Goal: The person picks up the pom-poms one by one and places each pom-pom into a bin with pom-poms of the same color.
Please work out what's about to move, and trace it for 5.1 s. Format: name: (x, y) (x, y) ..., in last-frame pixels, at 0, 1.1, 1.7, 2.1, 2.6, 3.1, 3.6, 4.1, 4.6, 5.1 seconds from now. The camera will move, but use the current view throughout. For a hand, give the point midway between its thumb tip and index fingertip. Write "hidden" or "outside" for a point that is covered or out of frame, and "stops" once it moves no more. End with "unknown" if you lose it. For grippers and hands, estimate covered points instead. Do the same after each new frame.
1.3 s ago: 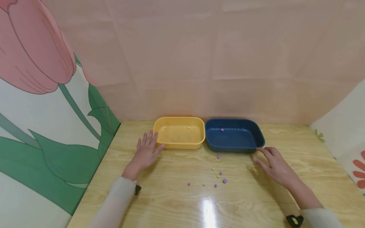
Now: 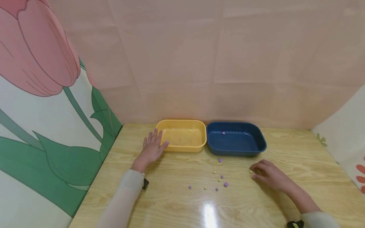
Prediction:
small yellow pom-pom: (250, 172) (250, 171) (237, 164) (226, 155) (214, 146) (205, 140) (200, 136) (195, 133) (193, 132) (187, 140)
right hand: (259, 173) (256, 172) (244, 164) (233, 155) (221, 147) (212, 140) (206, 136) (201, 134) (200, 132) (200, 131)

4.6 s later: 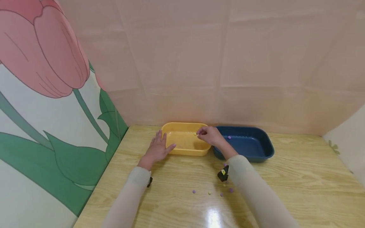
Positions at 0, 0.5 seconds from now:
small yellow pom-pom: (198, 135) (192, 143)

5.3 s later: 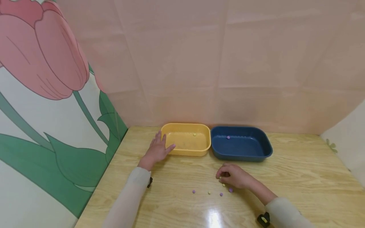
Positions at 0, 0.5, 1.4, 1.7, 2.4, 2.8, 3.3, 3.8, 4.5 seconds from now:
small yellow pom-pom: (220, 178) (219, 178) (214, 165) (211, 161) (206, 150) (204, 147) (202, 142) (201, 140) (200, 138)
right hand: (225, 180) (226, 178) (221, 164) (218, 161) (212, 151) (210, 147) (209, 142) (207, 140) (207, 137)

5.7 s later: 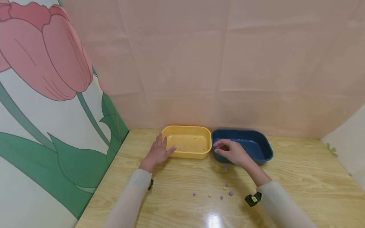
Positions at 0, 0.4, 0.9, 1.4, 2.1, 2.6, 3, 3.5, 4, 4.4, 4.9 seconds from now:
small yellow pom-pom: (224, 188) (224, 188) (224, 188) (224, 188) (224, 188) (224, 188) (224, 187) (223, 186) (223, 182) (220, 174) (215, 167)
right hand: (222, 149) (227, 160) (230, 174) (230, 183) (230, 186) (231, 188) (230, 188) (230, 188) (231, 183) (229, 175) (224, 168)

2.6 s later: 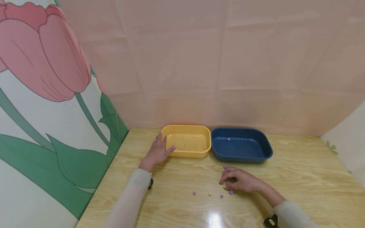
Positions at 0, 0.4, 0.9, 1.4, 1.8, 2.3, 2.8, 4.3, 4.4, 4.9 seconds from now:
small yellow pom-pom: (224, 186) (224, 186) (223, 185) (223, 181) (220, 173) (215, 166) (214, 157) (202, 142) stops
right hand: (231, 187) (230, 187) (230, 187) (230, 181) (229, 174) (224, 167) (221, 158) (210, 142) (209, 142) (209, 139)

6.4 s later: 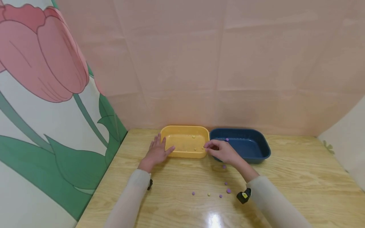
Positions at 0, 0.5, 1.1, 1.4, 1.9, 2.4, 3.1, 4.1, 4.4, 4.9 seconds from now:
small yellow pom-pom: (208, 194) (208, 194) (208, 194) (208, 194) (208, 194) (208, 194) (208, 194) (209, 192) (209, 191) (207, 183)
right hand: (212, 150) (214, 158) (215, 168) (215, 173) (214, 183) (215, 188) (216, 194) (216, 195) (216, 193) (214, 184)

